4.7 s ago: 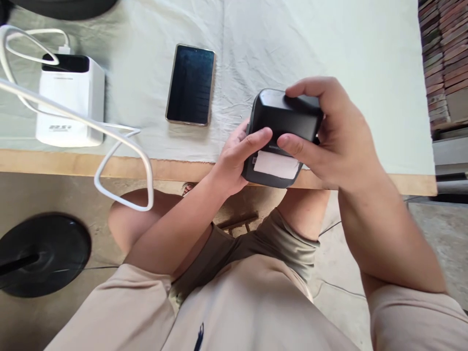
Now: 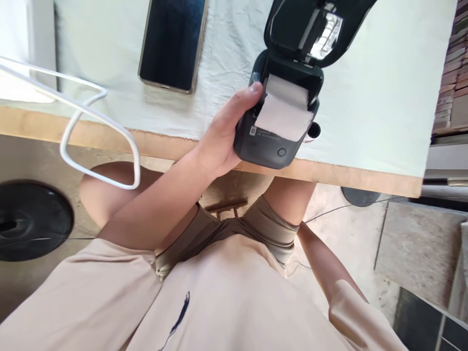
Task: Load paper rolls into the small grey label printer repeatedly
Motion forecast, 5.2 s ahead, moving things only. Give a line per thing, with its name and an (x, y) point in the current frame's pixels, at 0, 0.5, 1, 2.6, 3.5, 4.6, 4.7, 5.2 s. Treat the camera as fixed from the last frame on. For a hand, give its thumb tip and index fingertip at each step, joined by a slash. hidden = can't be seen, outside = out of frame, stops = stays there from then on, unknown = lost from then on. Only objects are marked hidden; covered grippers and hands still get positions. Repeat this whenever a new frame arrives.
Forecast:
small grey label printer: (279, 109) (281, 106) (285, 113) (271, 110) (273, 107) (278, 119) (280, 119) (279, 123)
white paper roll with narrow core: (287, 99) (294, 98) (294, 110) (356, 112) stops
thin white paper roll with wide black core: (312, 132) (312, 132) (312, 132) (305, 130) (337, 74) (279, 145) (281, 147) (273, 152)
left hand: (257, 79)/(303, 98) (275, 65)/(283, 103) (294, 85)/(277, 95) (261, 77)/(265, 95) (276, 73)/(267, 95) (282, 138)/(262, 102) (282, 137)/(265, 101) (260, 74)/(269, 103)

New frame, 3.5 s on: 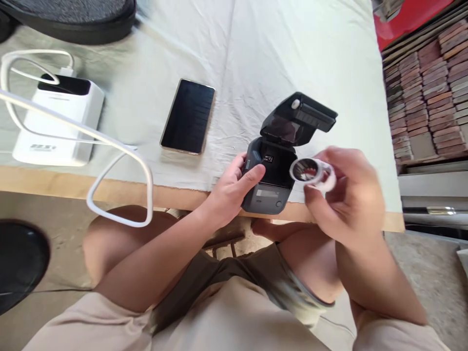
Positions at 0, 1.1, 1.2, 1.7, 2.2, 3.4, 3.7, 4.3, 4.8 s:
small grey label printer: (271, 171) (275, 178) (276, 181) (276, 182) (279, 176) (256, 161) (256, 161) (266, 164) (276, 175)
white paper roll with narrow core: (334, 171) (334, 171) (334, 171) (334, 171) (334, 171) (334, 171) (334, 171) (332, 159) (296, 168)
thin white paper roll with wide black core: (313, 173) (278, 203) (279, 204) (273, 206) (285, 177) (327, 169) (294, 174) (301, 175) hidden
left hand: (272, 157)/(264, 157) (280, 199)/(261, 162) (280, 198)/(263, 161) (260, 151)/(266, 162) (261, 147)/(268, 170) (223, 141)/(250, 148) (227, 141)/(251, 147) (251, 144)/(260, 154) (274, 164)/(270, 160)
right hand: (305, 184)/(317, 147) (316, 161)/(311, 127) (281, 173)/(284, 142) (287, 178)/(281, 150) (327, 165)/(338, 164) (299, 177)/(306, 166) (282, 184)/(289, 163) (319, 169)/(337, 146) (294, 177)/(293, 158)

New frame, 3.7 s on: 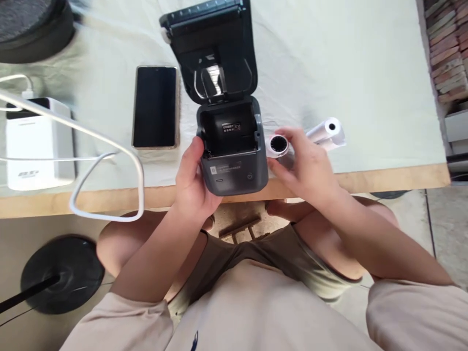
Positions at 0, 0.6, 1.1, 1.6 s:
small grey label printer: (231, 141) (238, 142) (252, 152) (254, 156)
white paper roll with narrow core: (325, 132) (333, 117) (273, 138) (274, 142)
left hand: (190, 126)/(219, 126) (209, 121)/(228, 132) (242, 141)/(245, 137) (245, 147)/(249, 140)
right hand: (271, 161)/(273, 135) (318, 133)/(337, 98) (273, 151)/(265, 127) (278, 152)/(255, 144)

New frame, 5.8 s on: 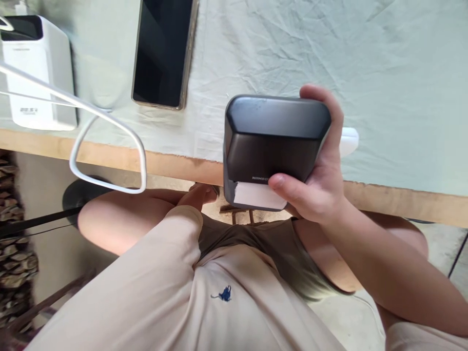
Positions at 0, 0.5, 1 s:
small grey label printer: (272, 148) (268, 150) (263, 152)
white paper roll with narrow core: (257, 196) (255, 188) (253, 182)

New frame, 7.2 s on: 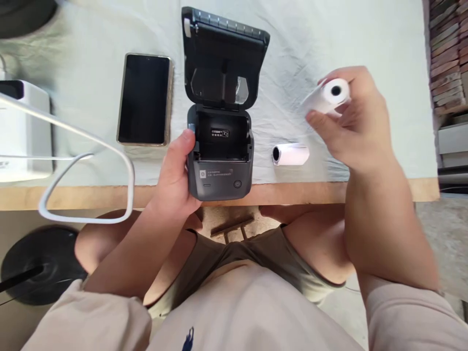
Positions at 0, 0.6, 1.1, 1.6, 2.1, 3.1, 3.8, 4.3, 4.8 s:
small grey label printer: (221, 146) (222, 147) (223, 148) (227, 150) (225, 159) (228, 163) (232, 164) (226, 156) (226, 156)
white paper roll with narrow core: (328, 97) (311, 115) stops
thin white paper roll with wide black core: (290, 154) (287, 153) (297, 122) (273, 111) (244, 145) (246, 161) (259, 145) (229, 151) (228, 163)
left hand: (180, 119)/(215, 123) (186, 119)/(222, 128) (187, 110)/(223, 127) (203, 127)/(226, 130) (216, 135)/(220, 135) (219, 137)/(226, 139) (228, 141)/(231, 138) (208, 127)/(221, 138) (223, 168)/(213, 134)
right hand: (300, 120)/(306, 97) (290, 159)/(270, 136) (297, 129)/(299, 93) (257, 129)/(272, 118) (247, 149)/(242, 147) (245, 151)/(232, 151) (258, 145)/(255, 142) (234, 159)/(238, 169) (268, 139)/(293, 45)

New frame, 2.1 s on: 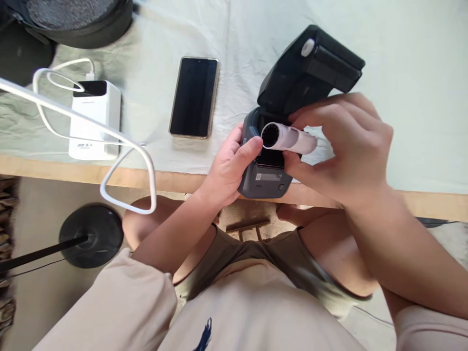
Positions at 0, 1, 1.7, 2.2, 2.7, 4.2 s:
small grey label printer: (268, 151) (272, 154) (276, 155) (269, 148) (270, 148) (272, 155)
thin white paper roll with wide black core: (288, 138) (285, 155) (304, 139) (275, 143) (271, 155) (276, 151)
left hand: (265, 127)/(264, 129) (271, 127)/(270, 132) (282, 131)/(274, 131) (260, 119)/(265, 131) (270, 158)/(257, 127) (250, 116)/(268, 137)
right hand: (292, 142)/(287, 140) (285, 146)/(272, 145) (305, 138)/(300, 135) (282, 150)/(282, 161) (321, 131)/(362, 38) unknown

